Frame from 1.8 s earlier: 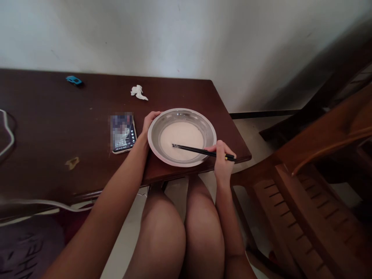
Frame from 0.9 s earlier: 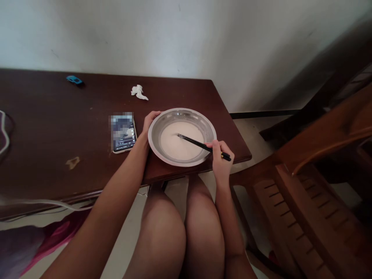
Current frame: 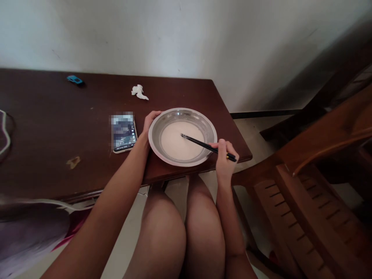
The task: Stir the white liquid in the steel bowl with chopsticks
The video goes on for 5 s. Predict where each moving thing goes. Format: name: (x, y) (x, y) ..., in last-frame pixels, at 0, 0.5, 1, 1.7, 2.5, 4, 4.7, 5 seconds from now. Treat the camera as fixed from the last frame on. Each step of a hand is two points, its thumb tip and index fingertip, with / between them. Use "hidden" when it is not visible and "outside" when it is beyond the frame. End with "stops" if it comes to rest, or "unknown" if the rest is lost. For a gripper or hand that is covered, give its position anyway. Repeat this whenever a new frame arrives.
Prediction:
right hand: (222, 140)/(211, 149) (229, 141)/(215, 151) (228, 141)/(214, 152) (226, 139)/(214, 148) (221, 140)/(211, 148) (214, 141)/(205, 149) (229, 140)/(214, 152) (224, 139)/(213, 149)

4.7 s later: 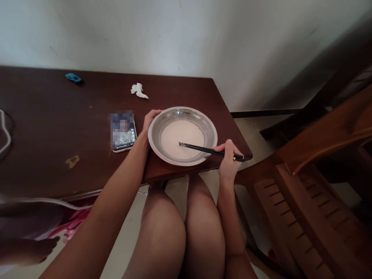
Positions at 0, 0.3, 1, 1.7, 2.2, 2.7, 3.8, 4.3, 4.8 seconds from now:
pair of black chopsticks: (212, 151) (210, 147) (204, 145) (207, 150) (203, 145) (211, 146) (203, 146) (211, 147) (211, 151)
right hand: (229, 139)/(214, 151) (224, 139)/(213, 148) (215, 140)/(207, 148) (224, 139)/(211, 150) (216, 139)/(208, 147) (223, 139)/(213, 147) (217, 139)/(208, 148) (225, 139)/(213, 149) (230, 139)/(215, 151)

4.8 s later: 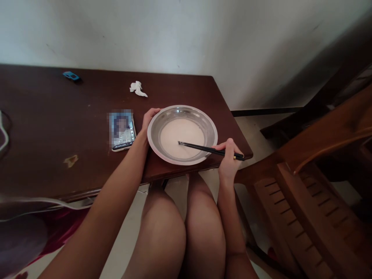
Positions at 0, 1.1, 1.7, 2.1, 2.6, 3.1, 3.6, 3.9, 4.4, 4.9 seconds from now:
pair of black chopsticks: (212, 150) (213, 149) (203, 144) (205, 144) (213, 148) (208, 150) (205, 146) (204, 148) (206, 145) (213, 149)
right hand: (230, 138)/(215, 150) (230, 139)/(215, 149) (215, 138)/(206, 147) (217, 138)/(207, 146) (229, 138)/(214, 148) (226, 138)/(211, 149) (219, 138)/(209, 148) (221, 139)/(209, 149) (219, 139)/(209, 146) (229, 139)/(214, 149)

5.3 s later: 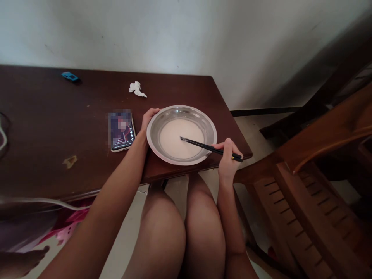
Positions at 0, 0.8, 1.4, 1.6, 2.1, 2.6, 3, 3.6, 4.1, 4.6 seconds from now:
pair of black chopsticks: (211, 149) (211, 149) (204, 144) (210, 150) (203, 146) (207, 145) (207, 145) (205, 149) (201, 145) (209, 146)
right hand: (228, 139)/(214, 149) (228, 138)/(213, 149) (216, 138)/(207, 146) (227, 139)/(212, 149) (218, 138)/(208, 147) (219, 138)/(209, 146) (219, 138)/(209, 146) (222, 138)/(210, 149) (213, 138)/(205, 147) (222, 138)/(210, 147)

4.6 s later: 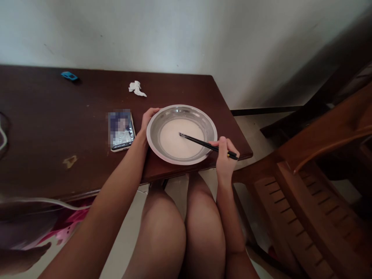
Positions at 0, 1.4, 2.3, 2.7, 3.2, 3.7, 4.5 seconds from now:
pair of black chopsticks: (209, 146) (201, 146) (210, 148) (210, 149) (206, 150) (204, 145) (206, 135)
right hand: (222, 137)/(210, 147) (215, 138)/(206, 147) (225, 137)/(212, 148) (227, 138)/(212, 149) (224, 138)/(210, 149) (217, 138)/(207, 147) (223, 122)/(214, 136)

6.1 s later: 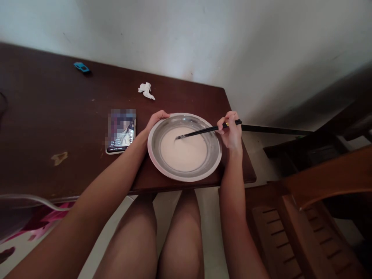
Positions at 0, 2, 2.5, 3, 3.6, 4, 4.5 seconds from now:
pair of black chopsticks: (209, 129) (214, 133) (217, 137) (208, 138) (214, 130) (217, 134) (218, 135)
left hand: (169, 116)/(173, 111) (171, 117)/(182, 117) stops
right hand: (235, 113)/(228, 119) (237, 112)/(227, 122) (240, 112)/(227, 123) (229, 115)/(221, 125) (240, 113)/(228, 126) (251, 113)/(234, 127) (246, 112)/(232, 126)

